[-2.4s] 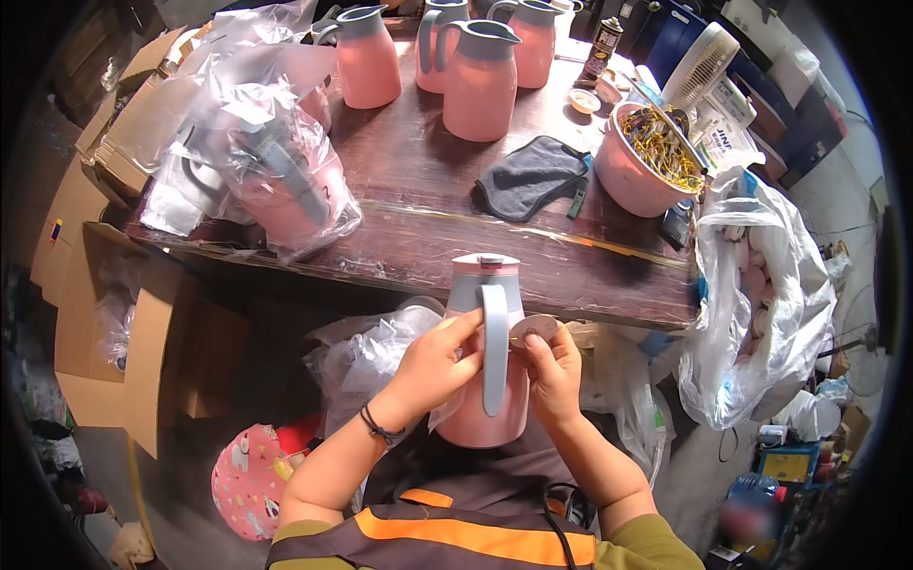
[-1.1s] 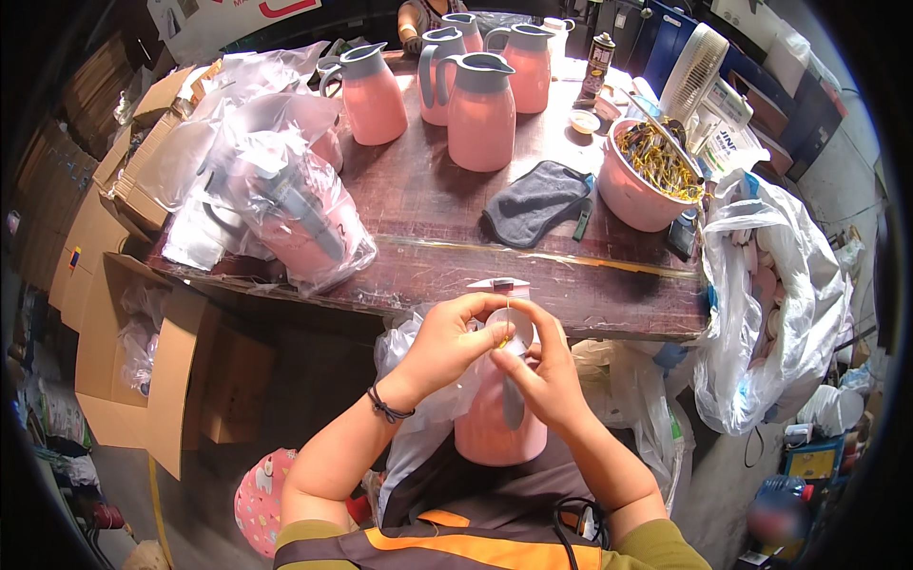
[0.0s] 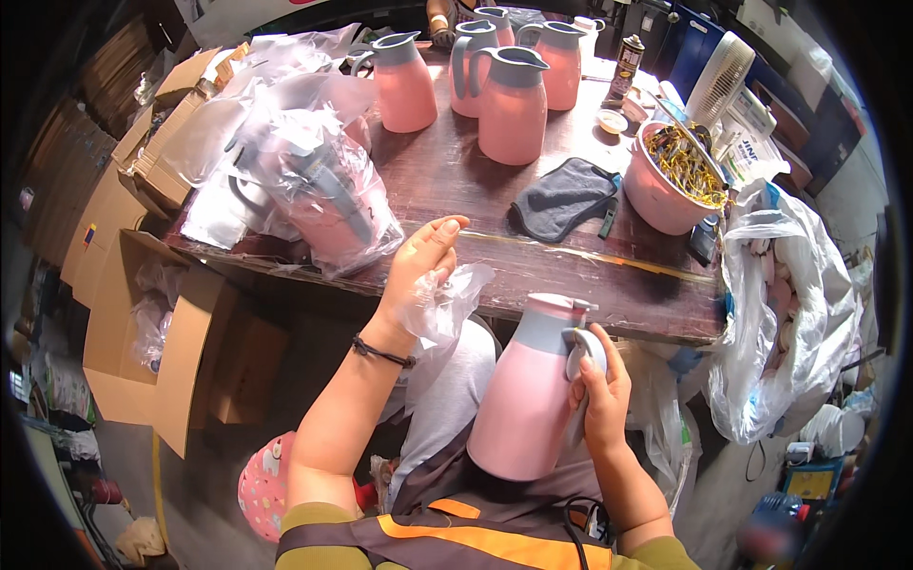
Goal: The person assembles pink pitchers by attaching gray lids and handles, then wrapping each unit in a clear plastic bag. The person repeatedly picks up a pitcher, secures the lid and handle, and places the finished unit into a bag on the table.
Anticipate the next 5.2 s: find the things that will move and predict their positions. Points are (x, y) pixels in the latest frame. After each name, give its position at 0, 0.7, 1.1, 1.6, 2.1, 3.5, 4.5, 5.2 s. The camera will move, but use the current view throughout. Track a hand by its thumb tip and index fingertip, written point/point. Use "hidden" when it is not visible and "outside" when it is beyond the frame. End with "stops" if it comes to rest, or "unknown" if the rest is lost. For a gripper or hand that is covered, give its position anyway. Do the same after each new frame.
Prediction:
pink pitcher with gray handle: (528, 392) (542, 410) (542, 410) (542, 410) (542, 410) (542, 410) (542, 410) (506, 444)
clear plastic bag: (442, 306) (486, 374) (513, 352) (522, 356) (501, 300) (517, 262) (507, 337) (520, 393)
left hand: (454, 224)/(470, 228) (531, 299)/(532, 317) (506, 417)/(498, 380) (527, 360)/(519, 352) (421, 432)/(404, 370) (395, 222)/(409, 241) (457, 408)/(464, 402) (438, 504)/(450, 497)
right hand: (579, 361)/(586, 330) (555, 380)/(561, 373) (561, 358)/(574, 356) (576, 363)/(565, 369) (600, 344)/(593, 356) (610, 268)/(610, 264) (573, 471)/(582, 467) (569, 385)/(567, 381)

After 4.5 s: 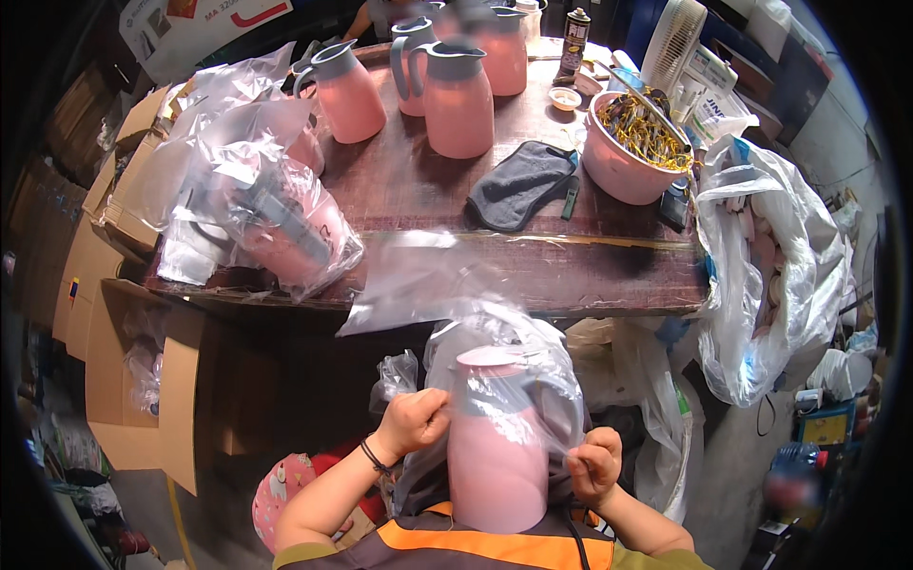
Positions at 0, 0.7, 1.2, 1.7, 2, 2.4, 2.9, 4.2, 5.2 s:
pink pitcher with gray handle: (498, 439) (494, 431) (393, 169) (333, 142) stops
pink pitcher with gray handle: (458, 103) (458, 103) (458, 103) (449, 97) (463, 147) (504, 444) (621, 444) (594, 416) (550, 424)
clear plastic bag: (478, 335) (500, 389) (397, 151) (321, 125) stops
white woven sack of gray parts: (642, 406) (642, 406) (642, 406) (642, 406) (642, 406) (642, 406) (629, 475) (645, 452) (663, 450)
left hand: (440, 412)/(446, 405) (440, 508)/(450, 499) (485, 443)/(491, 435) (468, 468)/(472, 457) (440, 418)/(443, 416) (469, 457)/(519, 431) (585, 416)/(588, 394) (570, 386)/(559, 370) (509, 389)/(494, 374)
right hand: (565, 460)/(574, 456) (547, 376)/(545, 372) (407, 176)/(419, 152) (447, 81)/(460, 55) (528, 172)/(546, 164) (544, 487)/(565, 438) (548, 529)/(559, 527) (591, 506)/(595, 500) (595, 446)/(598, 433)

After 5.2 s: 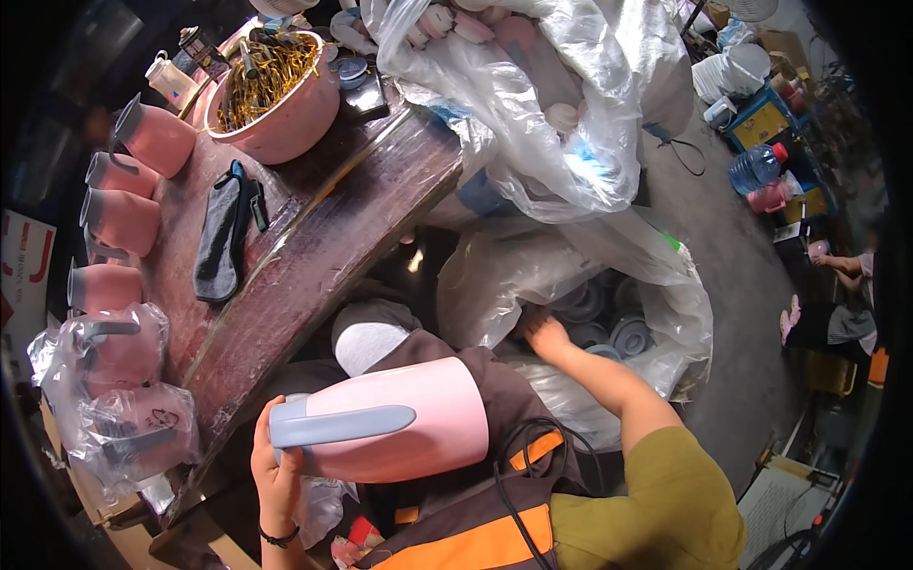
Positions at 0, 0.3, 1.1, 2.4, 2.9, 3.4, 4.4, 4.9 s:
pink pitcher with gray handle: (385, 423) (367, 420) (346, 388) (301, 421) (316, 414) (333, 380) (346, 441) (347, 449)
round gray base cap: hidden hidden (480, 377) (387, 373) (423, 366) hidden hidden hidden
left hand: (290, 449)/(300, 425) (264, 443)/(292, 433) (266, 425)/(305, 418) (237, 462)/(262, 445) (234, 480)/(244, 429) (273, 443)/(273, 431) (314, 473)/(307, 457) (323, 473)/(314, 452)
right hand: (529, 338)/(522, 324) (509, 320)/(502, 308) (492, 419)/(482, 380) (385, 363)/(368, 349) (395, 353)/(383, 348) (398, 355)/(383, 360) (569, 132)/(575, 126) (557, 80)/(573, 65)

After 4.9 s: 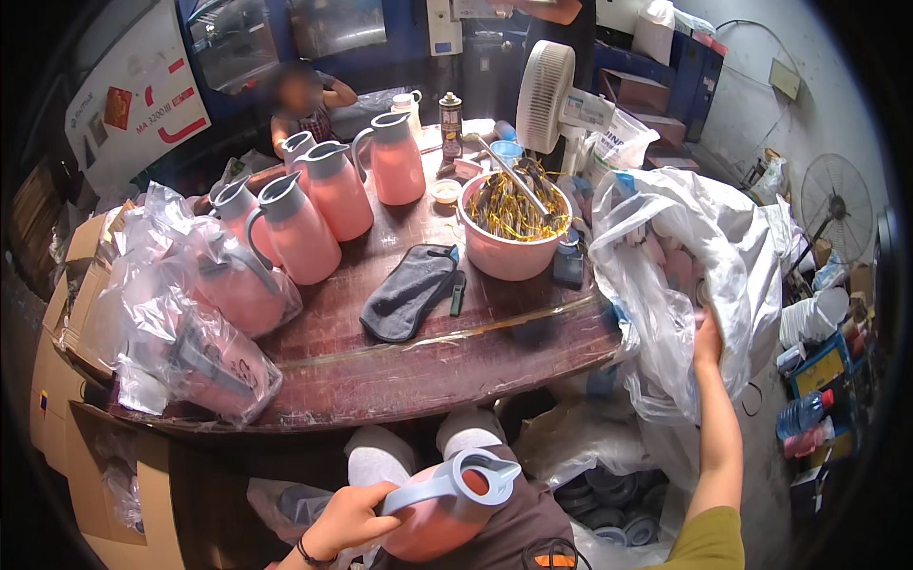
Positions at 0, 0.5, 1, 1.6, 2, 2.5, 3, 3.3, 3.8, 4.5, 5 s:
pink pitcher with gray handle: (442, 507) (447, 506) (431, 534) (435, 525) (446, 522) (442, 521) (439, 525) (440, 499) (421, 482) stops
pink lid with gray lever: hidden (499, 456) (490, 537) (509, 501) (514, 493) (510, 499) (493, 510) (461, 442) (393, 414) stops
left hand: (408, 515)/(405, 497) (421, 513)/(421, 496) (409, 497)/(424, 481) (411, 509)/(414, 497) (424, 514)/(428, 500) (420, 504)/(419, 493) (423, 495)/(419, 485) (478, 539)/(458, 522) (427, 488)/(434, 486) (432, 505)/(444, 505) (432, 511)/(443, 513)
right hand: (690, 315)/(704, 306) (504, 505)/(515, 456) (504, 563)/(473, 535) (517, 529)/(498, 457) (531, 526)/(511, 452) (542, 536)/(498, 472) (514, 557)/(478, 507) (442, 437)/(439, 438) (523, 260)/(525, 257) (494, 228)/(495, 226) (530, 171)/(553, 152)

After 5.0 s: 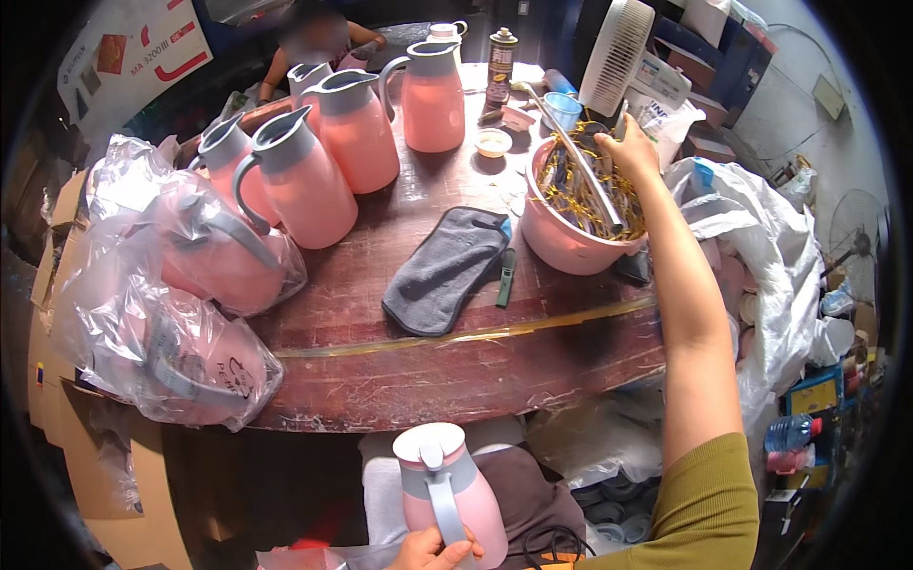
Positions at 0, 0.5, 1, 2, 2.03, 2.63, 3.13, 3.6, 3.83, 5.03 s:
pink pitcher with gray handle: (448, 502) (452, 503) (460, 511) (467, 517) (467, 517) (462, 515) (457, 532) stops
pink lid with gray lever: (429, 443) (429, 443) (439, 439) (455, 441) (454, 441) (452, 434) (444, 445) stops
bunch of round tags with gold strings: (605, 142) (623, 132) (682, 158) (567, 314) stops
round hang tag: hidden hidden hidden hidden hidden hidden (487, 515) (465, 507) (474, 502) (463, 502)
left hand: (468, 546)/(477, 544) (461, 534)/(472, 530) (455, 522)/(465, 517) (462, 512)/(470, 513) (461, 512)/(468, 513) (463, 507)/(469, 487) (445, 532)/(463, 499) (448, 519)/(461, 500) (466, 517)/(467, 496) (448, 522)/(451, 493)
right hand: (596, 136)/(621, 118) (633, 114)/(636, 112) (700, 146)/(693, 148) (602, 309)/(607, 299) (610, 307)/(611, 299) (490, 510)/(480, 499) (493, 506)/(484, 518) (470, 547)/(462, 538) (465, 538)/(463, 517) (454, 565)/(437, 528)

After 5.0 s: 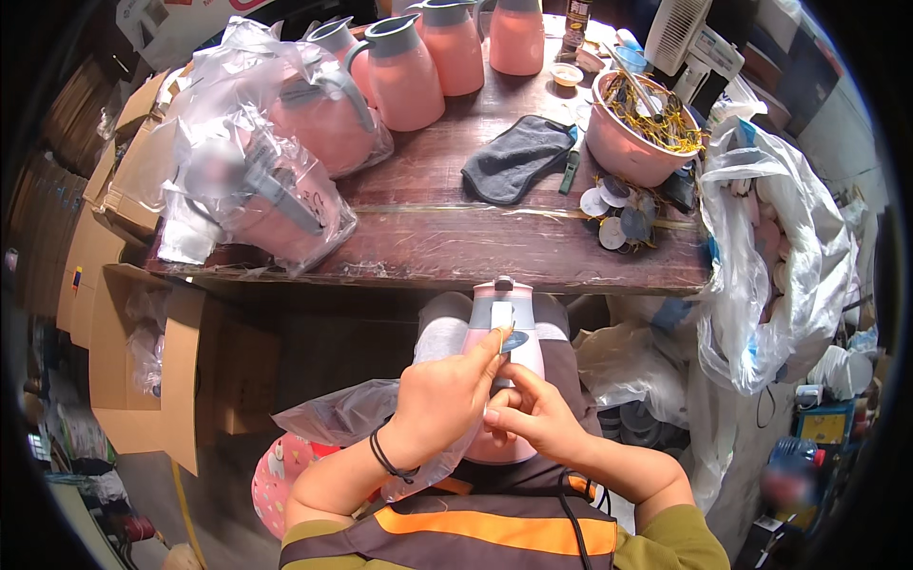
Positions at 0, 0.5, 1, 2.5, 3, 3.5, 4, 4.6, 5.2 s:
pink pitcher with gray handle: (501, 370) (504, 381) (514, 393) (506, 401) (518, 396) (516, 395) stops
clear plastic bag: (349, 416) (349, 416) (349, 416) (349, 416) (384, 272) (396, 331) stops
pink lid with gray lever: (502, 288) (504, 287) (517, 301) (522, 318) (539, 314) (540, 316) (534, 321) stops
round hang tag: (512, 341) (468, 316) (473, 311) (530, 395) (544, 389) (542, 391) (535, 397) (531, 401) (539, 398)
dark gray cloth: (518, 160) (518, 160) (518, 160) (518, 160) (505, 159) (506, 346) (512, 356) (492, 352) (514, 357)
left hand: (493, 363)/(503, 328) (456, 322)/(459, 322) (459, 314)/(459, 317) (499, 312)/(513, 305) (467, 179)/(462, 177) (507, 338)/(513, 321) (522, 345)/(523, 324) (500, 340)/(508, 326) (526, 342)/(520, 322)
right hand: (488, 414)/(478, 375) (519, 310)/(529, 295) (541, 334)/(544, 292) (548, 342)/(549, 321) (565, 335)/(565, 319) (563, 338)/(563, 321) (558, 344)/(558, 328) (559, 353)/(558, 336) (566, 348)/(566, 331)

